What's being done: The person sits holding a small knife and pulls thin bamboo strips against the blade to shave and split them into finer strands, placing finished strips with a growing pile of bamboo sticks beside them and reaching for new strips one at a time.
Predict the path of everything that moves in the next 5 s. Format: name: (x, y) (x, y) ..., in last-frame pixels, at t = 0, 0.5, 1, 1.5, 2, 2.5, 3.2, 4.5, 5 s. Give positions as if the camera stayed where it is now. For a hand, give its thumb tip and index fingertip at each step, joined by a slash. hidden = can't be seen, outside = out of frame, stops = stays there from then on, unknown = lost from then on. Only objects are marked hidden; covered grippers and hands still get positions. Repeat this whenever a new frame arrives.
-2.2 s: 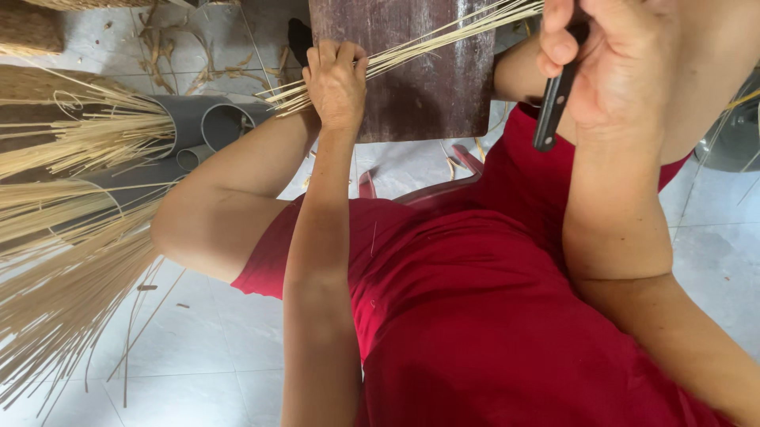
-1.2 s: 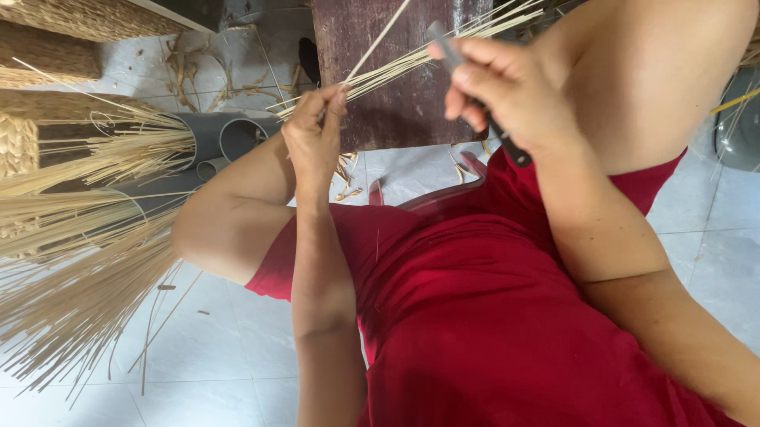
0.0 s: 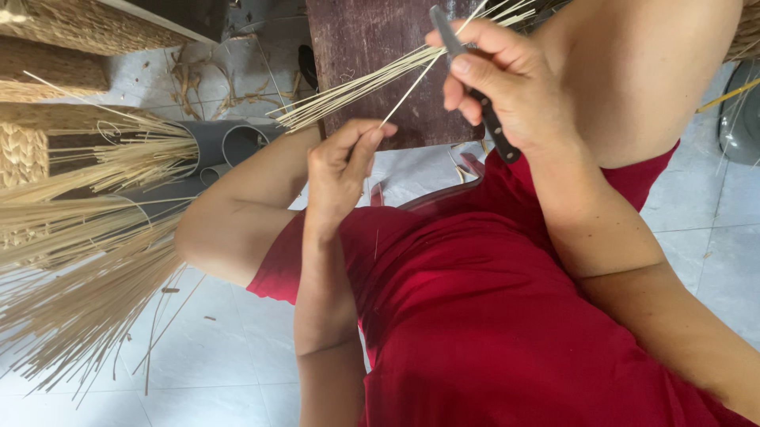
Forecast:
small black-handled knife: (474, 85) (561, 61) (482, 87) (520, 74) (519, 64) (454, 136) (466, 101) (510, 76) (481, 94)
thin bamboo strip: (445, 50) (373, 31) (443, 76) (399, 39) (442, 65) (146, 87) (387, 104) (397, 96) (373, 89)
left hand: (379, 132)/(389, 128) (332, 151)/(343, 143) (370, 158)/(379, 156) (341, 162)/(353, 156) (347, 168)/(358, 166) (277, 139)/(275, 119) (391, 144)/(394, 129) (353, 155)/(358, 147) (340, 153)/(347, 143)
right hand: (457, 59)/(437, 38) (543, 21)/(532, 23) (466, 64)/(445, 61) (512, 48)/(492, 30) (512, 28)/(496, 22) (438, 119)/(408, 106) (446, 79)/(423, 53) (497, 53)/(479, 8) (466, 72)/(445, 37)

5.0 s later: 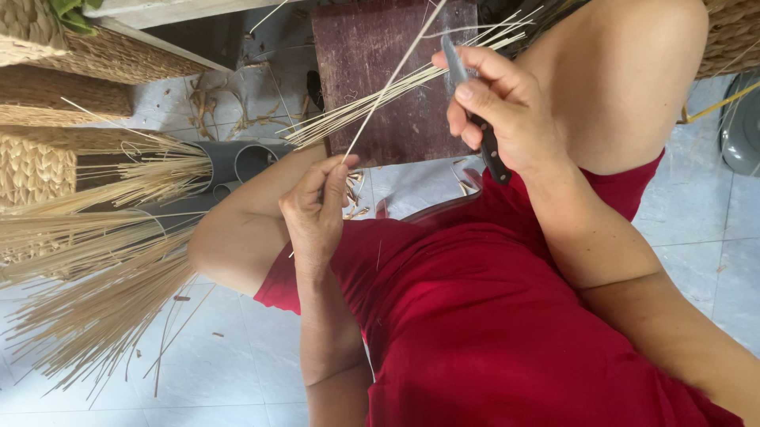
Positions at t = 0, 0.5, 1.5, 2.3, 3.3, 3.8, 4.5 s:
small black-handled knife: (474, 109) (504, 83) (495, 95) (476, 108) (448, 132) (625, 58) (601, 70)
thin bamboo strip: (374, 107) (391, 117) (394, 126) (376, 135) (390, 130) (341, 43) hidden
left hand: (343, 166)/(350, 157) (350, 169)/(356, 162) (345, 179)/(348, 170) (328, 182)/(328, 173) (351, 179)/(354, 171) (321, 61)/(327, 54) (390, 86)/(382, 82)
right hand: (458, 89)/(438, 59) (503, 57)/(503, 21) (485, 71)/(468, 52) (462, 105)/(444, 37) (432, 114)/(409, 92) outside/(652, 21) (624, 26)/(611, 19)

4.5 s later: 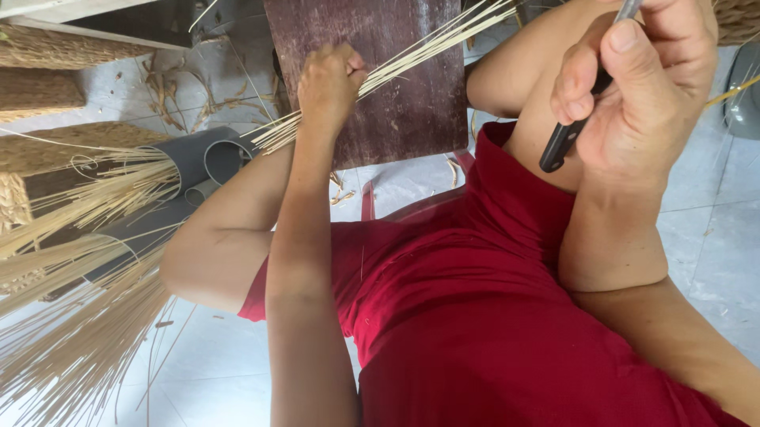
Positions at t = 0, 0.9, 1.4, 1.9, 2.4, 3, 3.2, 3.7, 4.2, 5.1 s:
small black-handled knife: (597, 81) (534, 81) (446, 133) (489, 111) (518, 88) (467, 86) (479, 66) (373, 97) (375, 154) (498, 84)
thin bamboo strip: hidden (354, 77) (403, 102) (423, 98) (415, 111) (370, 126) (365, 126) (229, 87) (302, 94) (318, 100)
left hand: (365, 67)/(356, 63) (352, 79)/(350, 73) (367, 147)/(368, 142) (340, 179)/(341, 175) (316, 200)/(315, 196) (298, 229)/(295, 224) (283, 232)/(281, 228) (239, 232)/(240, 228) (285, 203)/(285, 199) (283, 210)/(281, 207)
right hand: (628, 31)/(612, 17) (530, 44)/(508, 22) (429, 113)/(407, 85) (476, 84)/(451, 60) (515, 57)/(496, 35) (452, 57)/(436, 4) (467, 38)/outside (353, 69)/(330, 27) (350, 140)/(307, 103) (479, 36)/(468, 43)

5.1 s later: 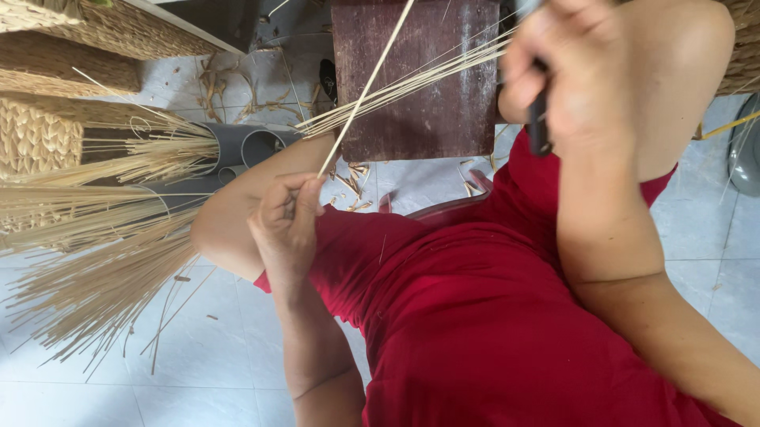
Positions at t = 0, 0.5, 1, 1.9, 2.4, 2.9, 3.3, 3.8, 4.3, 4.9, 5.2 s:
small black-handled knife: (536, 74) (466, 107) (535, 75) (488, 90) (447, 128) (497, 86) (638, 56) (470, 171) (640, 79) (500, 137) (602, 66)
thin bamboo strip: (369, 83) (422, 80) (282, 50) (408, 82) (420, 91) (431, 85) (382, 100) (434, 137) (416, 129) (444, 121) (436, 111)
left hand: (319, 179)/(317, 178) (347, 174)/(347, 171) (290, 155)/(295, 146) (360, 132)/(360, 115) (393, 132)/(395, 122) (366, 161)/(369, 154) (331, 190)/(336, 183) (391, 194)/(393, 182) (347, 211)/(348, 202) (392, 176)/(395, 167) (358, 176)/(362, 167)
right hand: (523, 29)/(513, 36) (452, 81)/(425, 68) (535, 26)/(518, 31) (477, 62)/(453, 30) (433, 103)/(408, 77) (487, 58)/(466, 46) outside/(646, 12) (450, 150)/(419, 136) outside/(658, 27) (484, 107)/(454, 96) (614, 15)/(600, 8)

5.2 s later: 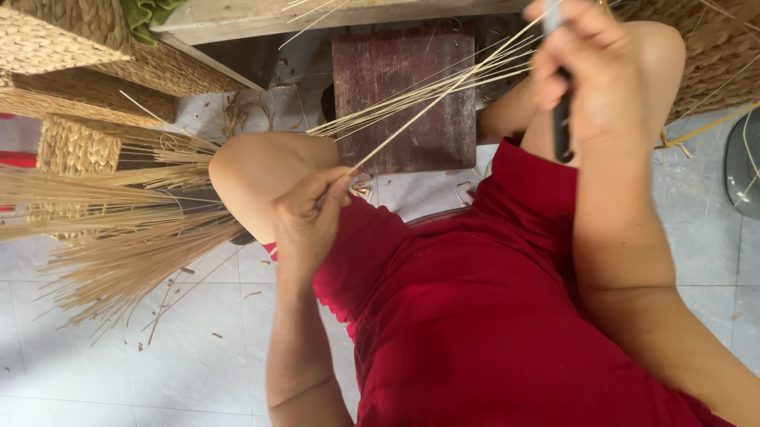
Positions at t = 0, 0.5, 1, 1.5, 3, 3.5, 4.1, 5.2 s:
small black-handled knife: (558, 81) (568, 41) (572, 61) (557, 61) (577, 4) (479, 57) (614, 3) (617, 19)
thin bamboo strip: (413, 120) (335, 0) hidden hidden hidden hidden hidden hidden
thin bamboo strip: hidden hidden hidden hidden (447, 9) (432, 21) (388, 10) (430, 14)
left hand: (344, 175)/(349, 167) (343, 4)/(340, 6) unknown
right hand: (562, 38)/(550, 33) outside/(581, 0) (579, 10)/(574, 26) (563, 8)/(552, 17) outside (468, 30)/outside outside outside

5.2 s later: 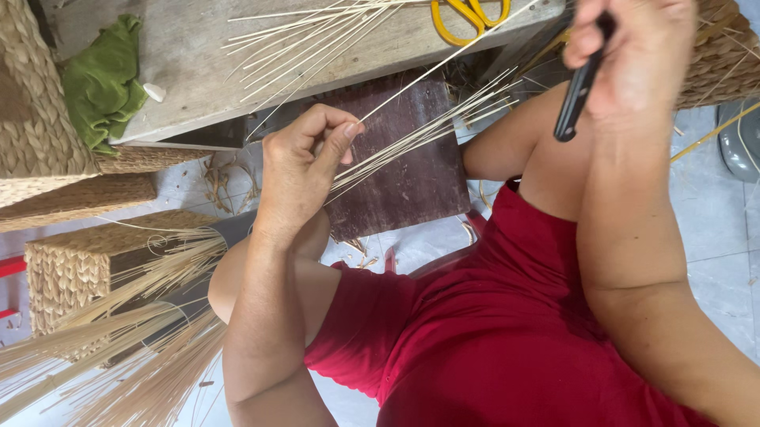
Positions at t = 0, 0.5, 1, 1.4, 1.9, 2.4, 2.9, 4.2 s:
small black-handled knife: (591, 57) (450, 124) (448, 124) (554, 65) (482, 98) (526, 80) (459, 125) (538, 74)
thin bamboo strip: (398, 94) (398, 105) (396, 110) (394, 104) (398, 105) (399, 112) (398, 115) (343, 76)
left hand: (356, 124)/(358, 127) (378, 124)/(380, 122) (375, 128)/(375, 131) (368, 128)/(368, 130) (376, 128)/(377, 130) (382, 129)/(382, 134) (387, 133)/(389, 129) (259, 114)/(270, 119)
right hand: outside/(605, 10) (433, 101)/(411, 78) (432, 103)/(411, 88) (546, 9)/(535, 1) (462, 75)/(442, 55) (512, 34)/(498, 31) (434, 103)/(412, 85) (540, 17)/(532, 34)

